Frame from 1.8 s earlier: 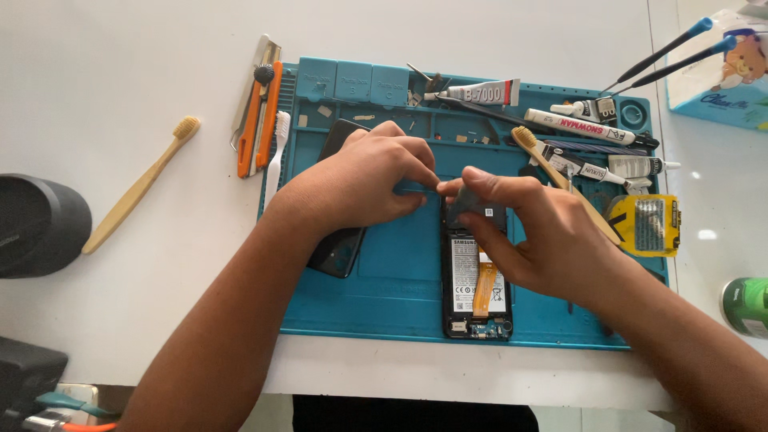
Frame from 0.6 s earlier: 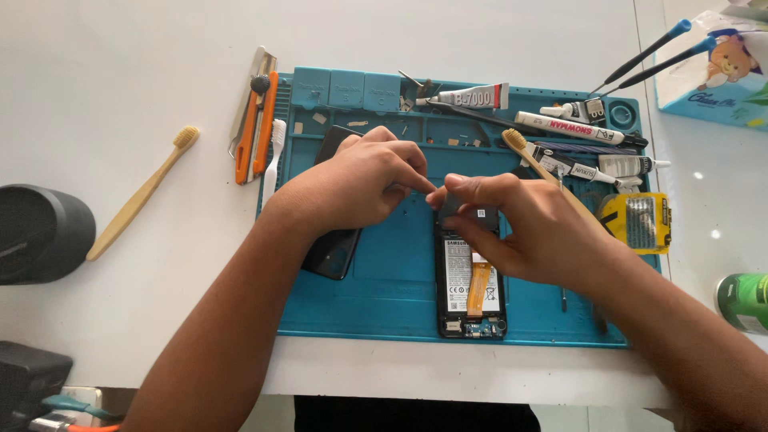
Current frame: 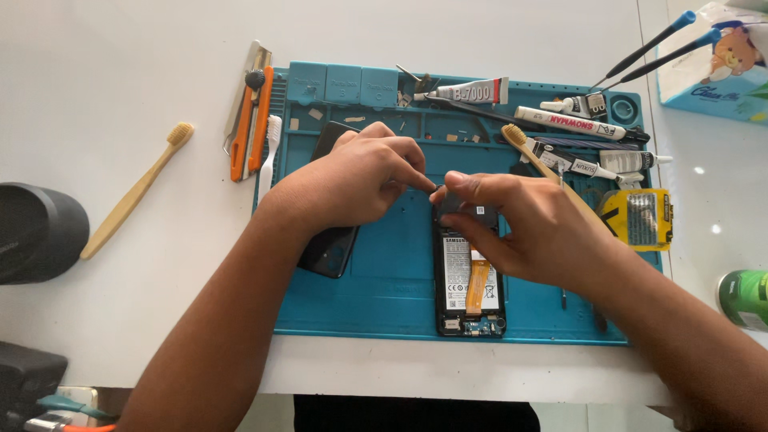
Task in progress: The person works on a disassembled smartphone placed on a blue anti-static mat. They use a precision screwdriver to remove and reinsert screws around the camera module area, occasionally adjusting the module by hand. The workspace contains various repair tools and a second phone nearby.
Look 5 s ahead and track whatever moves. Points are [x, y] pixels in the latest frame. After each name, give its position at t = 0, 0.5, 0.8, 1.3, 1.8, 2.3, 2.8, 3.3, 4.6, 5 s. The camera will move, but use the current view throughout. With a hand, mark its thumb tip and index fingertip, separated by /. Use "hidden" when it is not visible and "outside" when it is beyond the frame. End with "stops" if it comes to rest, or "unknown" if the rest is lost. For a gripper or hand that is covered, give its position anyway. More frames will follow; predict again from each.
gray precision screwdriver: [450, 203] [457, 203] [457, 204] [457, 196] [454, 205] [459, 201] [454, 203] [452, 196] [531, 170] [492, 182]
left hand: [406, 186]/[434, 193] [406, 186]/[434, 194] [406, 188]/[434, 194] [401, 186]/[436, 196] [405, 186]/[433, 194] [405, 185]/[435, 193] [402, 185]/[433, 193] [401, 184]/[434, 191] [432, 206]/[434, 187] [451, 224]/[435, 189]
right hand: [453, 227]/[453, 176] [440, 232]/[461, 181] [438, 230]/[460, 181] [459, 227]/[464, 173] [440, 227]/[459, 188] [441, 226]/[465, 180] [440, 237]/[462, 184] [445, 233]/[457, 171] [502, 193]/[497, 176] [464, 221]/[469, 183]

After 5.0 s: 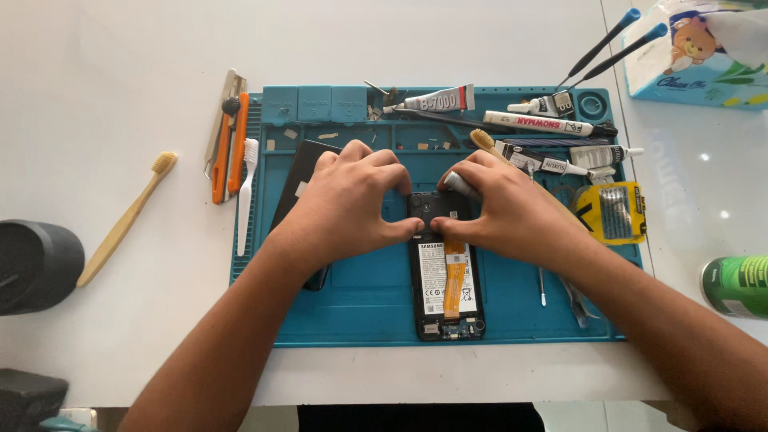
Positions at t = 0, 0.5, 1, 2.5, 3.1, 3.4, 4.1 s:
gray precision screwdriver: [463, 186] [474, 184] [478, 183] [534, 201] [567, 140] [537, 169] [521, 181]
left hand: [424, 230]/[409, 196] [420, 228]/[406, 199] [426, 225]/[412, 198] [402, 218]/[416, 194] [422, 223]/[417, 195] stops
right hand: [437, 226]/[442, 189] [457, 205]/[448, 185] [457, 214]/[449, 193] [523, 232]/[543, 168] [533, 172]/[605, 109] [512, 199]/[559, 143] [502, 211]/[540, 157]

